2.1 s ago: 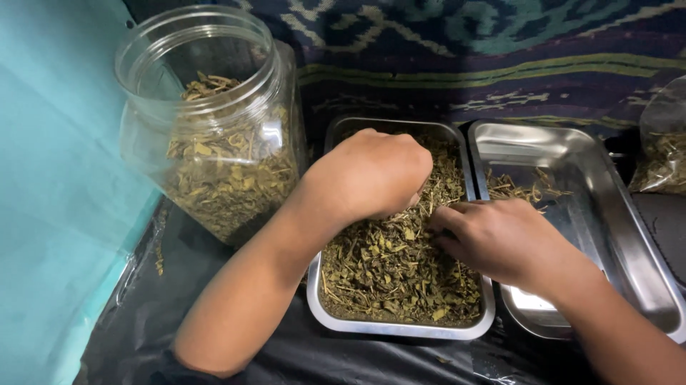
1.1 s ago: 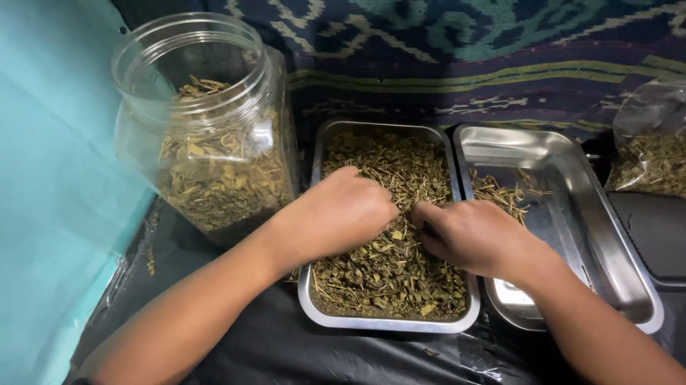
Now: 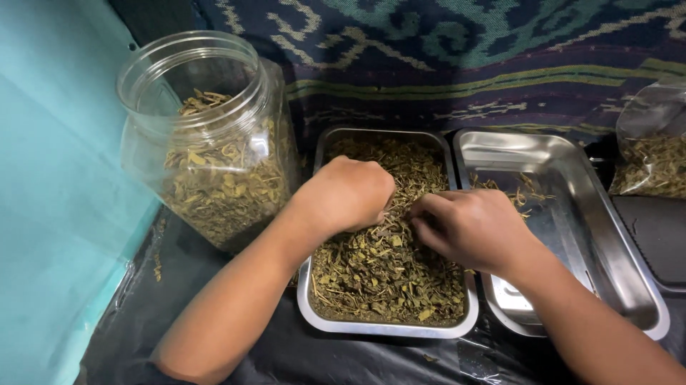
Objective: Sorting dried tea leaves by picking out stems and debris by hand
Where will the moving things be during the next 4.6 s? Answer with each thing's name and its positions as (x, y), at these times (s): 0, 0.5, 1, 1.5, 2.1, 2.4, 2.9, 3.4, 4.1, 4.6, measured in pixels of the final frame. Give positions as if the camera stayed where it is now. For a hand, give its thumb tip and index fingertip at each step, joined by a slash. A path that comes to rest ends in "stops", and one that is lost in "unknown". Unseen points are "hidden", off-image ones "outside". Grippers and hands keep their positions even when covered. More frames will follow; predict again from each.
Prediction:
left hand: (380, 212)/(375, 207) (404, 214)/(395, 213) (410, 209)/(401, 204) (391, 211)/(379, 214) (395, 223)/(379, 207) (395, 223)/(379, 205) (399, 224)/(391, 202) (399, 226)/(389, 202) (402, 222)/(398, 200) (404, 224)/(401, 198)
right hand: (419, 227)/(423, 219) (418, 212)/(415, 196) (419, 217)/(421, 213) (411, 231)/(419, 225) (415, 230)/(416, 227) (413, 230)/(414, 225) (416, 234)/(418, 228) stops

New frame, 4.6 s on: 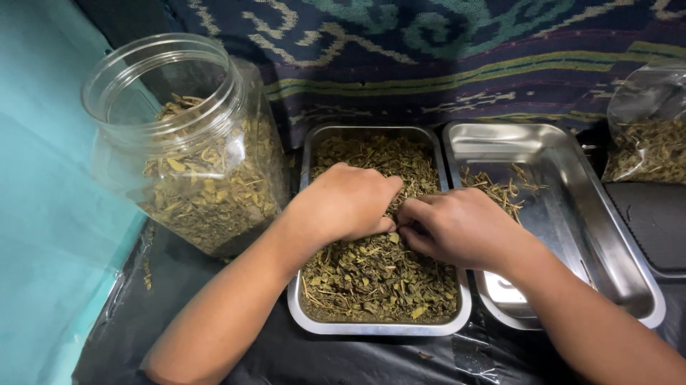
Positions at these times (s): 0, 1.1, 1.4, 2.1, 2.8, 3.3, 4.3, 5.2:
left hand: (394, 222)/(390, 195) (396, 220)/(393, 195) (395, 221)/(393, 195) (397, 220)/(391, 198) (395, 220)/(392, 196) (395, 219)/(394, 196) (396, 219)/(396, 195) (396, 227)/(386, 210)

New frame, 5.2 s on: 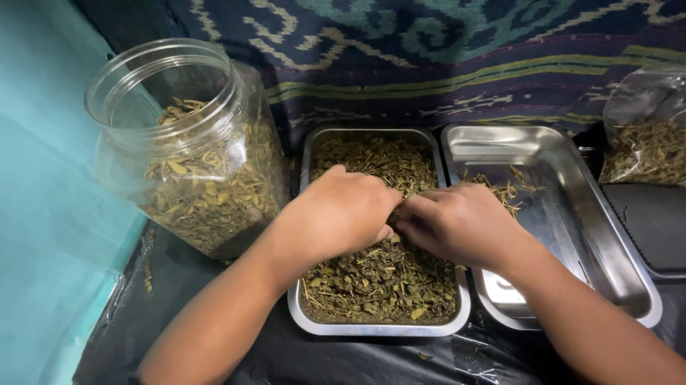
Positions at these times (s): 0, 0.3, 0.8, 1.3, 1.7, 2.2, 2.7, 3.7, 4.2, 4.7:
left hand: (394, 228)/(384, 212) (389, 222)/(379, 219) (391, 221)/(380, 221) (392, 223)/(382, 220) (391, 227)/(381, 221) (390, 227)/(379, 223) (387, 225)/(379, 231) (387, 225)/(378, 235) (388, 226)/(378, 228) (384, 227)/(373, 226)

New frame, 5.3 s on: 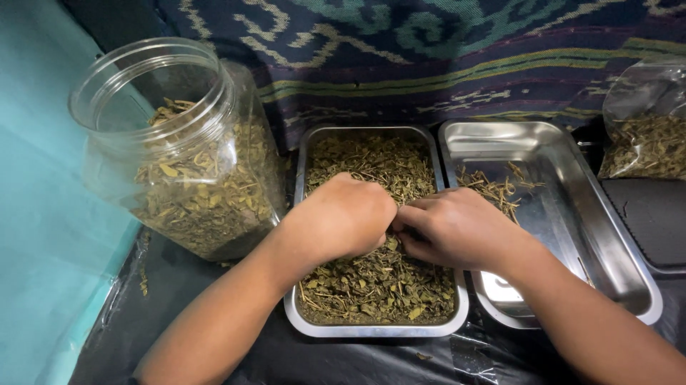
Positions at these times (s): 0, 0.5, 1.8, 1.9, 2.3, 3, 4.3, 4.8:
left hand: (383, 226)/(375, 229) (386, 230)/(377, 228) (384, 226)/(373, 229) (384, 226)/(372, 227) (385, 226)/(373, 226) (385, 225)/(374, 226) (371, 217)/(365, 218) (381, 224)/(368, 215)
right hand: (406, 238)/(405, 231) (406, 240)/(408, 232) (406, 240)/(407, 234) (407, 241)/(408, 233) (406, 240)/(406, 234) (405, 241)/(411, 236) (518, 185)/(525, 161) (424, 252)/(421, 235)

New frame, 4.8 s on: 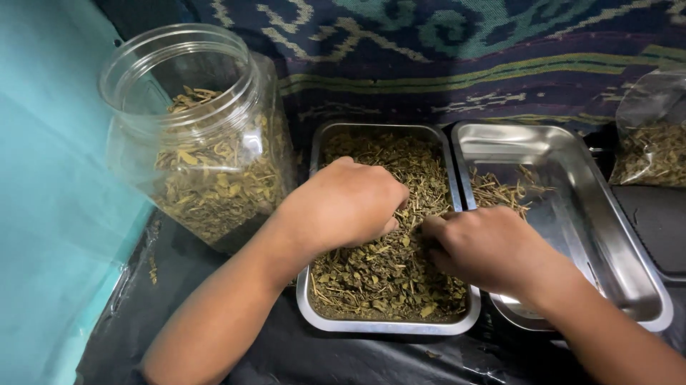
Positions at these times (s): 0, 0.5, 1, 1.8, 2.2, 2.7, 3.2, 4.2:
left hand: (395, 221)/(383, 211) (386, 217)/(375, 210) (390, 203)/(386, 208) (405, 245)/(405, 228) (395, 241)/(399, 236) (412, 151)/(397, 193) (166, 38)/(171, 57) (387, 170)/(376, 159)
right hand: (436, 250)/(433, 234) (436, 247)/(421, 225) (434, 250)/(419, 226) (429, 251)/(425, 229) (430, 253)/(423, 230) (428, 249)/(429, 232) (427, 249)/(428, 230) (431, 251)/(422, 231)

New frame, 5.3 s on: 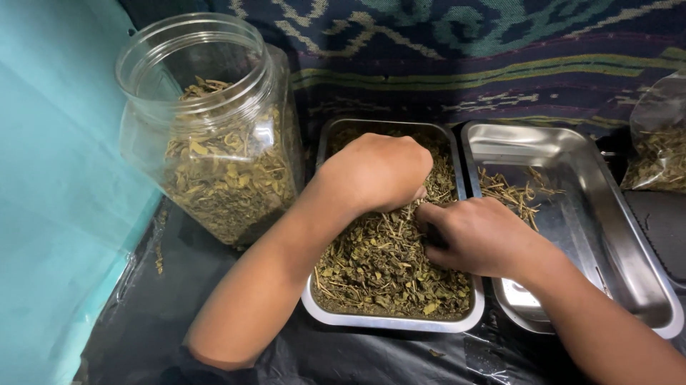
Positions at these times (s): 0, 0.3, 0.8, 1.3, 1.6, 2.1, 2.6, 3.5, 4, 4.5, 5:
left hand: (420, 186)/(409, 186) (419, 181)/(411, 194) (413, 174)/(405, 187) (413, 194)/(408, 203) (394, 174)/(392, 176) (394, 179)/(396, 182) (403, 173)/(405, 185) (410, 180)/(409, 192) (402, 182)/(424, 176) (398, 174)/(417, 179) (399, 183)/(403, 181)

